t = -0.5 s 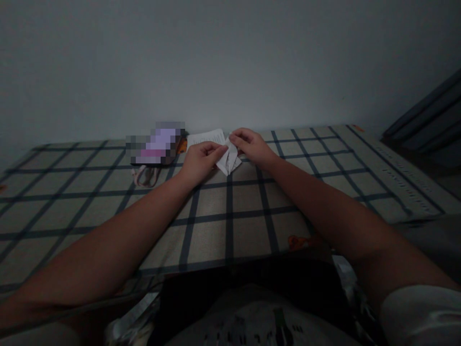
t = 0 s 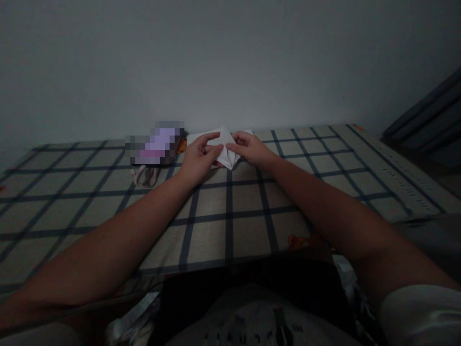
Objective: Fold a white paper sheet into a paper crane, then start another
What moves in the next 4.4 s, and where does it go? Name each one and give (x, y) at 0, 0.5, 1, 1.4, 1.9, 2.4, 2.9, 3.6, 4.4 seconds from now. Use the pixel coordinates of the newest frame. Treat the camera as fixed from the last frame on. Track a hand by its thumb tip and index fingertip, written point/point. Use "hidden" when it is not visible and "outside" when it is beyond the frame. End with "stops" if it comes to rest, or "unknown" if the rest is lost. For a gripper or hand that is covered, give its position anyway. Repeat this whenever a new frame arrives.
folded white origami paper: (226, 150) (227, 150) (228, 148) (228, 149) (230, 146) (230, 145) (230, 143) (231, 142) (226, 150)
left hand: (227, 147)/(222, 136) (226, 149)/(222, 135) (229, 151)/(221, 132) (230, 151)/(224, 135) (232, 154)/(226, 135) (233, 154)/(231, 151) (233, 155)/(232, 154) (233, 159)/(232, 152) (225, 147)/(220, 153)
right hand: (226, 146)/(228, 145) (227, 146)/(228, 148) (226, 145)/(232, 144) (226, 145)/(235, 144) (227, 139)/(239, 141) (229, 138)/(240, 140) (229, 135)/(241, 138) (230, 136)/(241, 139) (226, 146)/(232, 149)

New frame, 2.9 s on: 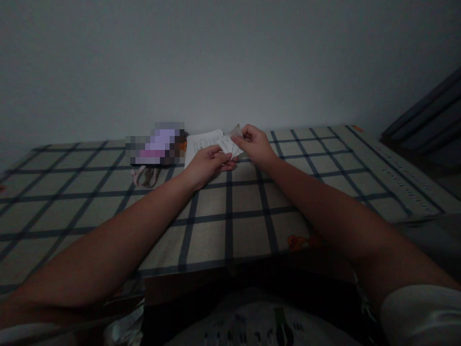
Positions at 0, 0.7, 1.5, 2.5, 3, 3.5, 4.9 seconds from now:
folded white origami paper: (230, 144) (231, 143) (226, 150) (225, 148) (225, 148) (226, 149) (221, 139)
left hand: (233, 156)/(232, 155) (233, 159)/(232, 152) (225, 147)/(220, 154) (224, 149)/(219, 140) (220, 145)/(217, 143) (222, 146)/(217, 145) (226, 145)/(221, 141)
right hand: (230, 136)/(241, 139) (230, 137)/(241, 140) (226, 147)/(232, 149) (230, 145)/(233, 141) (230, 144)/(230, 141) (230, 145)/(232, 144) (225, 149)/(226, 148)

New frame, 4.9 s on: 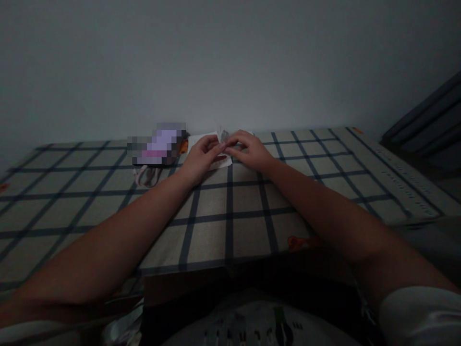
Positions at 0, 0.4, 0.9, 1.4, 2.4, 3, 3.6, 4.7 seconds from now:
folded white origami paper: (223, 140) (221, 144) (221, 148) (222, 147) (226, 149) (227, 152) (222, 147) (227, 154)
left hand: (227, 146)/(222, 142) (215, 142)/(215, 134) (215, 141)/(221, 139) (217, 150)/(225, 141) (225, 148)/(225, 149) (229, 151)/(227, 147) (225, 144)/(223, 145) (227, 154)/(226, 155)
right hand: (226, 150)/(227, 149) (231, 147)/(224, 138) (228, 155)/(225, 145) (230, 146)/(229, 146) (231, 148)/(235, 149) (233, 149)/(231, 150) (229, 150)/(227, 145) (229, 152)/(233, 154)

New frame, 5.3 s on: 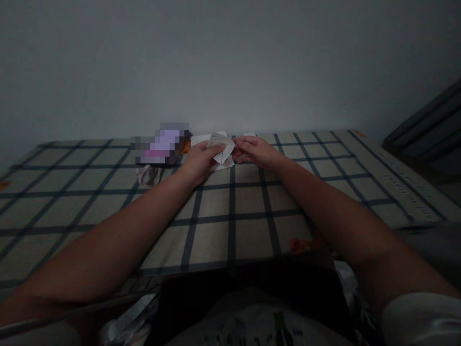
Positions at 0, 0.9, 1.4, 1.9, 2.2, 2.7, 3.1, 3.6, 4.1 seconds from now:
folded white origami paper: (223, 148) (229, 152) (230, 153) (228, 147) stops
left hand: (227, 148)/(227, 146) (233, 155)/(231, 147) (234, 159)/(231, 143) (233, 160)/(233, 146) (232, 160)/(235, 156) (236, 158)/(235, 156) stops
right hand: (233, 143)/(229, 145) (231, 154)/(233, 149) (231, 156)/(232, 149) (231, 152)/(231, 147) stops

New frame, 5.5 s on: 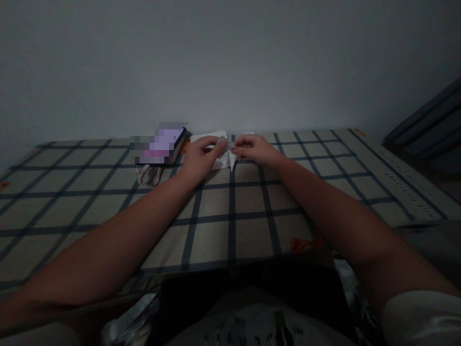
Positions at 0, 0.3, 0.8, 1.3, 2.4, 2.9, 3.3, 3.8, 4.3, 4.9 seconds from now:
folded white origami paper: (230, 154) (230, 156) (231, 155) (230, 155) (227, 157) (226, 157) (226, 157) (225, 157) (222, 148) (224, 146)
right hand: (230, 152)/(233, 148) (232, 145)/(232, 148) (231, 147)/(232, 152) (228, 147)/(230, 150) (227, 150)/(229, 151) (226, 150)/(230, 152) (226, 151)/(229, 151) (225, 151)/(226, 153) (229, 146)/(231, 149) (232, 144)/(227, 140)

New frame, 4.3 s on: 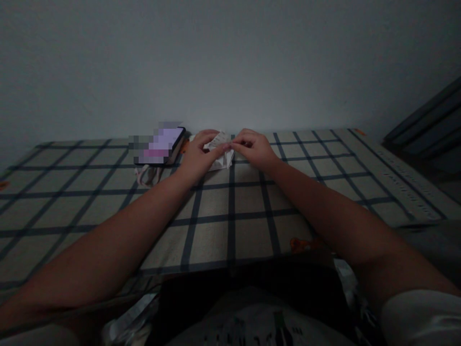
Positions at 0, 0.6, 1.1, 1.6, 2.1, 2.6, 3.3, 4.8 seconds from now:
folded white origami paper: (222, 148) (223, 146) (226, 144) (229, 144) (230, 150) (229, 148) (232, 155) (232, 157)
left hand: (228, 147)/(223, 140) (226, 147)/(227, 138) (218, 135)/(226, 141) (221, 140)/(228, 143) (230, 145)/(229, 148) (227, 140)/(227, 147) (232, 148)/(229, 157) (234, 151)/(230, 157)
right hand: (229, 146)/(231, 149) (232, 144)/(226, 140) (230, 143)/(231, 144) (231, 137)/(234, 143) (229, 142)/(233, 147) (230, 142)/(233, 146) (236, 134)/(234, 134) (234, 136)/(236, 140)

